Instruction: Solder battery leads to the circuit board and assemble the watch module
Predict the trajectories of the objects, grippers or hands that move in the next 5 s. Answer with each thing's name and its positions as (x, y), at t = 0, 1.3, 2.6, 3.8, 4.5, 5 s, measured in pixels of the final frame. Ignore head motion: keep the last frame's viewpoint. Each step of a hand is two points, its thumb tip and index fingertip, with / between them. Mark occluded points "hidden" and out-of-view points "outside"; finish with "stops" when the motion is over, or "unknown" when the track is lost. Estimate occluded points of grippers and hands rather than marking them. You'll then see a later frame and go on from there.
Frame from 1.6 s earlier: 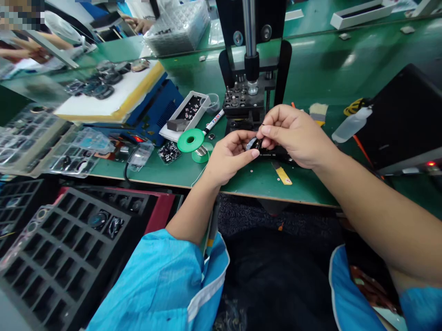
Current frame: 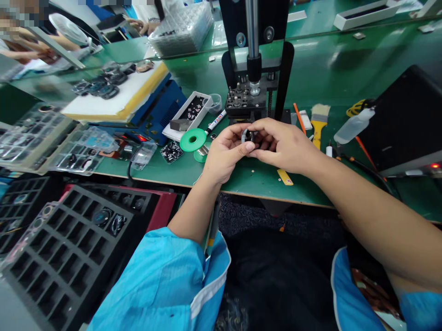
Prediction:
round black watch module: (249, 137) (252, 138) (260, 146) (253, 147) (252, 145) (247, 143)
left hand: (255, 146)/(250, 127) (257, 151)/(246, 127) (260, 151)/(262, 129) (258, 149)/(255, 138) (261, 143)/(258, 138) (257, 138)/(252, 146)
right hand: (251, 157)/(246, 137) (257, 154)/(256, 133) (263, 144)/(264, 140) (259, 145)/(264, 142) (254, 143)/(264, 141) (255, 147)/(262, 144)

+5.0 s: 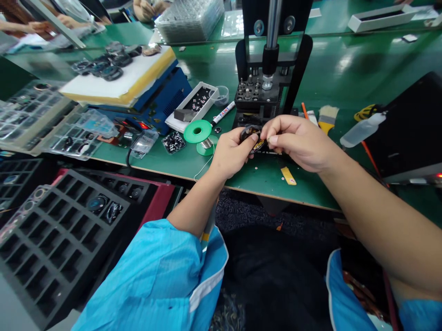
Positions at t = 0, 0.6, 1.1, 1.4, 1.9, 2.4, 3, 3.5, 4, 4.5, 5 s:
left hand: (264, 134)/(258, 143) (264, 142)/(261, 130) (265, 145)/(260, 131) (261, 137)/(255, 126) (257, 134)/(253, 126) (256, 129)/(255, 126) (261, 132)/(262, 125) (260, 131)/(264, 128) (260, 129)/(263, 133) (260, 131)/(261, 131) (262, 139)/(259, 129)
right hand: (262, 143)/(270, 141) (256, 130)/(269, 134) (275, 104)/(291, 114) (264, 144)/(266, 138) (259, 151)/(263, 151) (257, 149)/(259, 138) (255, 153)/(252, 132) (261, 150)/(250, 130) (261, 152)/(253, 137) (261, 153)/(258, 134) (255, 146)/(259, 137)

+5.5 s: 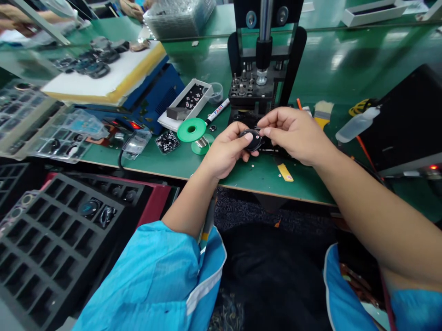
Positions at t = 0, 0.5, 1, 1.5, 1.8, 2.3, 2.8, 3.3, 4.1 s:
round black watch module: (252, 139) (252, 140) (253, 140) (251, 137) (250, 135) (249, 136) (243, 131) stops
left hand: (261, 134)/(249, 135) (257, 129)/(249, 135) (258, 129)/(250, 136) (256, 125)/(249, 132) (254, 125)/(244, 130) (255, 131)/(250, 124) (249, 126)/(242, 120) (252, 126)/(237, 122) (247, 123)/(236, 119)
right hand: (259, 134)/(258, 128) (259, 142)/(259, 143) (262, 140)/(261, 142) (261, 137)/(261, 137) (261, 136)/(261, 137) (262, 136)/(263, 136) (256, 147)/(262, 146) (258, 136)/(266, 134) (258, 154)/(256, 154)

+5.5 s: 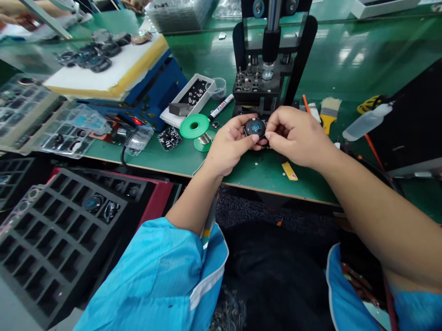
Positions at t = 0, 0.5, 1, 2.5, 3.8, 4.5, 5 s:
left hand: (263, 136)/(257, 117) (266, 137)/(258, 113) (267, 134)/(256, 113) (265, 138)/(259, 118) (265, 139)/(264, 118) (272, 144)/(266, 119) (275, 145)/(266, 116)
right hand: (269, 137)/(272, 137) (267, 138)/(268, 140) (270, 136)/(272, 136) (268, 139)/(273, 138) (257, 140)/(267, 120) (256, 132)/(269, 123) (254, 120)/(271, 129)

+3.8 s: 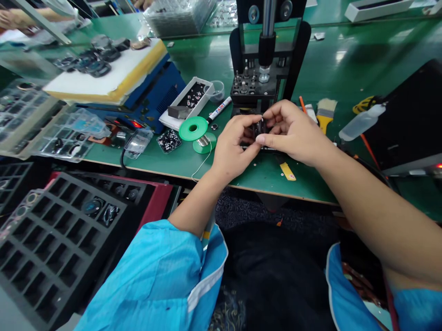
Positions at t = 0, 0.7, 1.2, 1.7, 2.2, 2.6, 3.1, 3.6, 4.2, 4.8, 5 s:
left hand: (263, 141)/(262, 120) (270, 145)/(264, 120) (273, 147)/(263, 118) (264, 137)/(253, 125) (259, 131)/(248, 126) (261, 132)/(248, 126) (260, 134)/(249, 125) (261, 134)/(249, 126) (262, 135)/(249, 126) (261, 133)/(247, 126) (259, 131)/(246, 126)
right hand: (255, 142)/(265, 122) (254, 134)/(267, 125) (252, 122)/(268, 130) (251, 133)/(262, 130) (259, 136)/(263, 135) (262, 135)/(262, 137) (264, 135)/(262, 136) (263, 135)/(266, 134) (263, 135)/(265, 138) (263, 126)/(276, 129) (266, 122)/(273, 123)

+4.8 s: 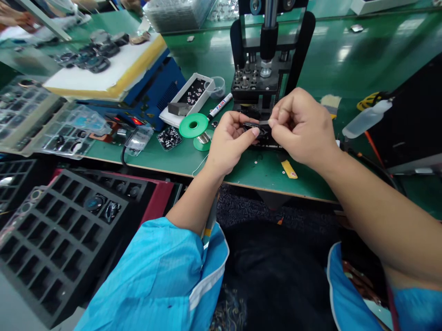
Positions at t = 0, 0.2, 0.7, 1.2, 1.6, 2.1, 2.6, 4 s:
round black watch module: (256, 131) (256, 130) (256, 129) (256, 131) (257, 130) (256, 130) (255, 127) (263, 122)
left hand: (263, 129)/(248, 123) (260, 127)/(247, 122) (261, 129)/(248, 122) (263, 130)/(250, 122) (263, 130)/(249, 123) (259, 125)/(250, 121) (264, 133)/(252, 114) (261, 130)/(254, 112)
right hand: (265, 122)/(278, 125) (267, 118)/(275, 119) (259, 131)/(267, 130) (261, 133)/(267, 134) (264, 128)/(273, 131) (266, 118)/(268, 118) (253, 125)/(261, 126) (263, 118)/(269, 105)

